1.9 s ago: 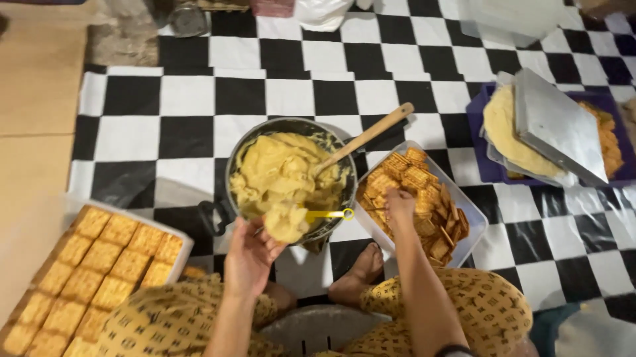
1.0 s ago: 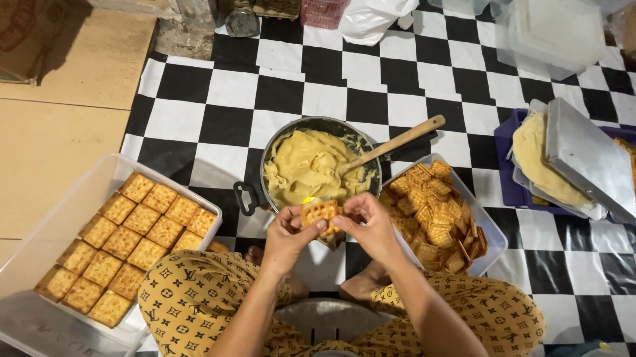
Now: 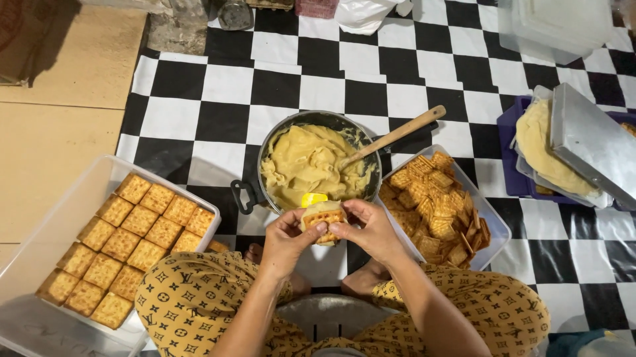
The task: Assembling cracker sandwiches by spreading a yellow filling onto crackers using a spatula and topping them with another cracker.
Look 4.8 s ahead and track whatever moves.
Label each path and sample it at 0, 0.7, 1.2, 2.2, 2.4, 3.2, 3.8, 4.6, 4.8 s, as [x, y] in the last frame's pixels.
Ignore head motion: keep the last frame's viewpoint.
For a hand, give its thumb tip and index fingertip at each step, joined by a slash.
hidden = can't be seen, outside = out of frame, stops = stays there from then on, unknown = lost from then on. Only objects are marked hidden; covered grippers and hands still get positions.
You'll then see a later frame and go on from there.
yellow plastic spatula: [315, 199] [326, 204] [331, 206] [333, 216] [335, 214] [345, 208] [348, 206] [348, 206] [359, 198]
cracker sandwich with yellow filling: [324, 219] [313, 218] [294, 210] [297, 215] [299, 216] [304, 215] [305, 211] [307, 212] [300, 210]
left hand: [327, 228]/[316, 216] [321, 217]/[312, 212] [304, 206]/[294, 208] [307, 219]/[298, 200] [309, 221]/[301, 202] [312, 220]/[303, 204] [313, 222]/[301, 203] [314, 218]/[303, 207] [314, 211]/[297, 202]
right hand: [327, 232]/[337, 209] [334, 204]/[337, 184] [333, 206]/[330, 194] [326, 220]/[339, 221] [328, 218]/[342, 221] [339, 211]/[352, 217] [340, 207]/[351, 216] [342, 207]/[351, 214] [355, 199]/[363, 201]

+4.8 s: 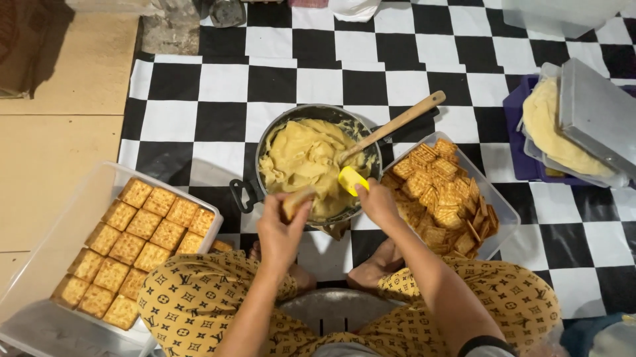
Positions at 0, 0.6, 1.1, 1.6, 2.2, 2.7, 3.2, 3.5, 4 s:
yellow plastic spatula: [360, 185] [345, 191] [338, 198] [377, 185] [336, 202] [346, 196] [384, 188] [382, 183] [362, 195]
cracker sandwich with yellow filling: [297, 202] [298, 202] [299, 207] [283, 202] [298, 203] [306, 204] [296, 203] [303, 202] [300, 206]
left hand: [312, 202]/[294, 194] [313, 205]/[300, 195] [312, 207]/[301, 195] [319, 207]/[309, 195] [314, 209]/[304, 195] [316, 209]/[306, 196] [308, 203]/[292, 195] [312, 204]/[302, 196] [304, 201]/[290, 200]
right hand: [356, 186]/[366, 188] [339, 193]/[353, 199] [335, 201]/[350, 201] [345, 196]/[357, 200] [330, 205]/[344, 212] [340, 196]/[354, 202] [385, 187]/[389, 198] [374, 187]/[387, 190] [357, 195]/[368, 203]

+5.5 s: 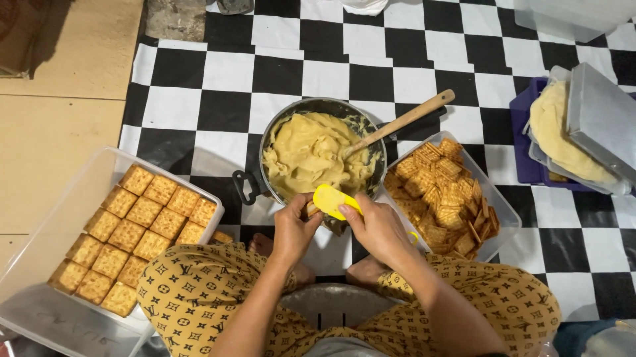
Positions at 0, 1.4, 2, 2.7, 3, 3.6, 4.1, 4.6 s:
yellow plastic spatula: [347, 205] [340, 209] [372, 187] [355, 201] [340, 205] [378, 182] [378, 192] [347, 206]
right hand: [341, 207]/[357, 216] [337, 211]/[352, 210] [369, 189]/[377, 195] [351, 201]/[362, 204] [336, 205]/[349, 213] [374, 183]/[383, 191] [371, 191]/[384, 197] [341, 206]/[356, 210]

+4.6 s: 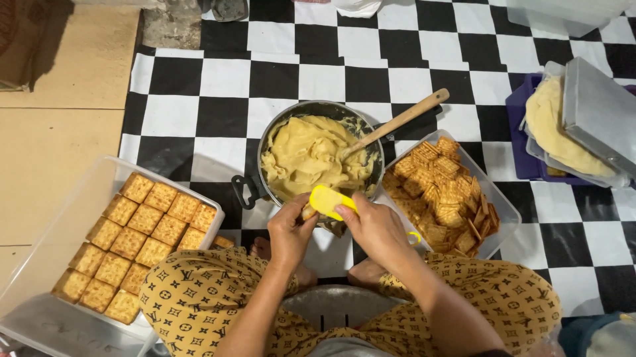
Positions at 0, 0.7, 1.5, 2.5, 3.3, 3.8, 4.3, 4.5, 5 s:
yellow plastic spatula: [344, 207] [382, 190] [344, 207] [394, 190] [352, 195] [349, 197] [345, 198] [349, 187] [380, 188]
cracker sandwich with yellow filling: [308, 210] [299, 205] [306, 211] [309, 206] [280, 204] [305, 204] [311, 208] [315, 211] [111, 282]
left hand: [320, 213]/[312, 197] [313, 207]/[295, 197] [319, 215]/[312, 199] [317, 210]/[307, 197] [270, 193]/[283, 192] [310, 209]/[300, 196] [320, 216]/[306, 195] [317, 224]/[301, 201] [106, 283]/[107, 274]
right hand: [338, 208]/[354, 211] [385, 190]/[391, 201] [339, 207]/[353, 216] [384, 187]/[398, 198] [353, 194]/[355, 210] [329, 206]/[339, 200] [326, 206]/[339, 203] [333, 195]/[342, 189] [371, 191]/[376, 190]

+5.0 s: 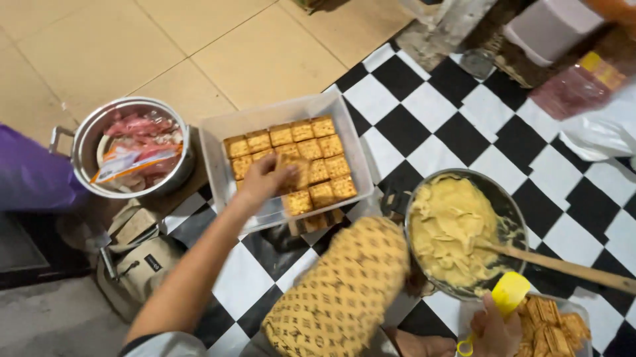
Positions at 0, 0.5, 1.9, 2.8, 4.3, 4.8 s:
yellow plastic spatula: [502, 302] [482, 286] [549, 323] [550, 324] [486, 261] [456, 246]
cracker sandwich with yellow filling: [292, 174] [276, 200] hidden hidden hidden hidden
left hand: [293, 172]/[293, 167] [272, 201]/[267, 203] [474, 282]/[477, 282] [447, 276]/[447, 276] [412, 215]/[408, 210] [413, 221]/[406, 217]
right hand: [492, 297]/[494, 299] [473, 288]/[477, 290] [527, 314]/[539, 315] [534, 328]/[571, 332] [491, 266]/[491, 267] [457, 249]/[467, 247]

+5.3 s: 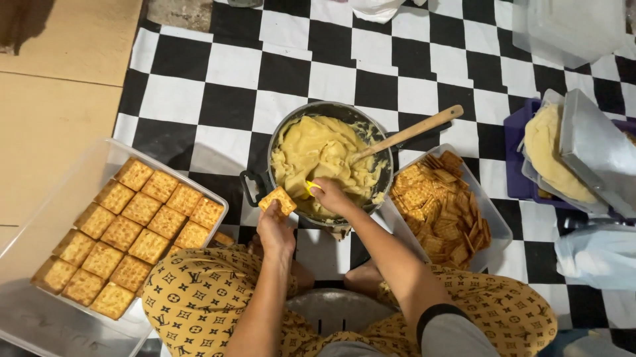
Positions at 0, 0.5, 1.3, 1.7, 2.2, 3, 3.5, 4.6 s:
yellow plastic spatula: [314, 188] [331, 182] [345, 215] [368, 197] [340, 223] [350, 215] [350, 199] [378, 204]
square cracker: [277, 202] [277, 202] [309, 211] [303, 202] [297, 203] [302, 203] [307, 205] [310, 205]
left hand: [273, 200]/[268, 198] [276, 201]/[271, 197] [292, 204]/[304, 198] [284, 198]/[295, 190] [280, 199]/[293, 191] [284, 201]/[295, 191] [287, 205]/[298, 195] [295, 203]/[305, 195]
right hand: [312, 188]/[311, 188] [330, 182]/[324, 181] [362, 219]/[346, 207] [390, 212]/[373, 198] [352, 232]/[339, 223] [360, 220]/[355, 212] [361, 207]/[355, 197] [442, 207]/[464, 200]

